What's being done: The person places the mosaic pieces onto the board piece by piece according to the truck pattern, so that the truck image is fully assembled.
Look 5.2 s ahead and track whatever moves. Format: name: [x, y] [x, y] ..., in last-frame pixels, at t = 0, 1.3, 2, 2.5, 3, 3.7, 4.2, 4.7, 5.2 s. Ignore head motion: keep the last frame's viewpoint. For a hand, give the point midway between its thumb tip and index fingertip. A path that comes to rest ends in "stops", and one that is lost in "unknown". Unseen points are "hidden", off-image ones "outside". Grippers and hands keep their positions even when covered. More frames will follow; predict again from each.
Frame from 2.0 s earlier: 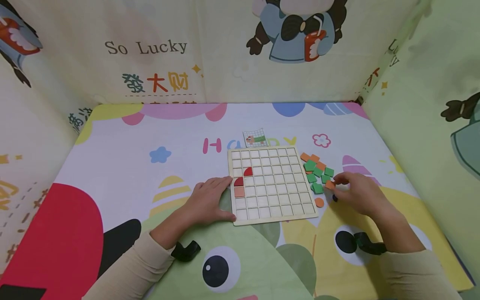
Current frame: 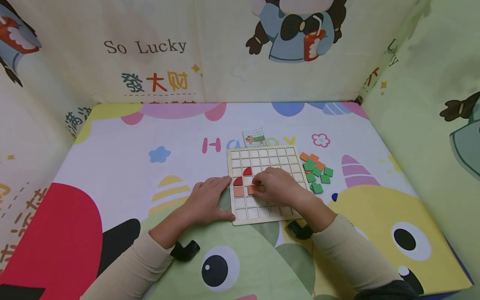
orange square tile: [320, 166] [320, 166] [320, 166] [320, 166] [320, 166] [320, 164] [319, 164] [319, 164] [308, 170]
right hand: [254, 192] [255, 186] [307, 164] [321, 163] [323, 164] [323, 165] [323, 164] [323, 164] [311, 172]

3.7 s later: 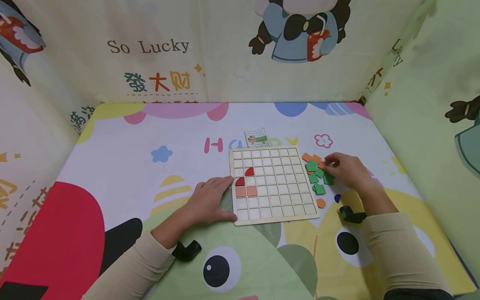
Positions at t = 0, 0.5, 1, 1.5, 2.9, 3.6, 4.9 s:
orange square tile: [323, 165] [322, 165] [322, 165] [311, 171] [278, 181] [268, 188] [262, 190]
right hand: [326, 166] [326, 165] [325, 165] [314, 172] [279, 183] [268, 189] [263, 192]

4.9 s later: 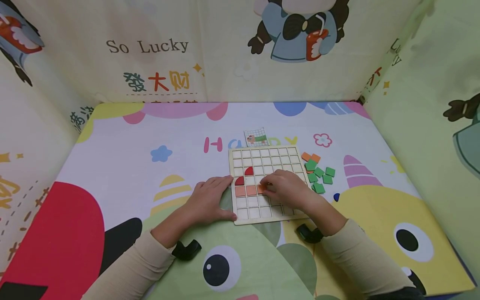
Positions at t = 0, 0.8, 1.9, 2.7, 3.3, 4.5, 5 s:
right hand: [263, 192] [275, 178] [316, 158] [320, 159] [320, 158] [320, 156] [310, 157]

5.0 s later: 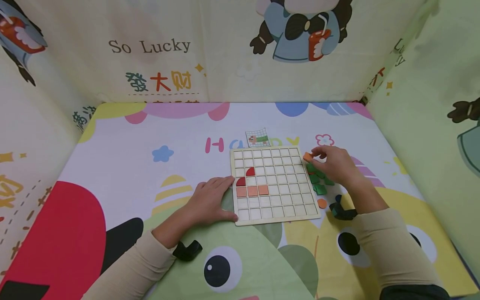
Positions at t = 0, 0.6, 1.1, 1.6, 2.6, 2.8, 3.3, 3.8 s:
orange square tile: [308, 157] [296, 161] [284, 167] [274, 172] [264, 179] stops
right hand: [312, 158] [300, 162] [287, 167] [276, 173] [267, 181] stops

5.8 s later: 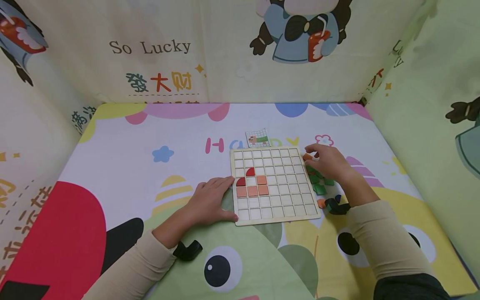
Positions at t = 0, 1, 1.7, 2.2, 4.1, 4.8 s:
orange square tile: [307, 157] [307, 156] [307, 155] [300, 156] [272, 165] [264, 168]
right hand: [307, 156] [308, 155] [309, 153] [302, 155] [272, 166] [263, 169]

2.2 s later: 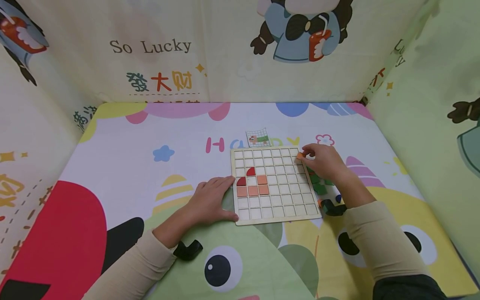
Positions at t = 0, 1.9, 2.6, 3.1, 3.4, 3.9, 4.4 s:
orange square tile: [301, 156] [272, 165] [264, 168] [262, 170] stops
right hand: [302, 155] [273, 166] [264, 169] [262, 171] [261, 170] [260, 170] [285, 160]

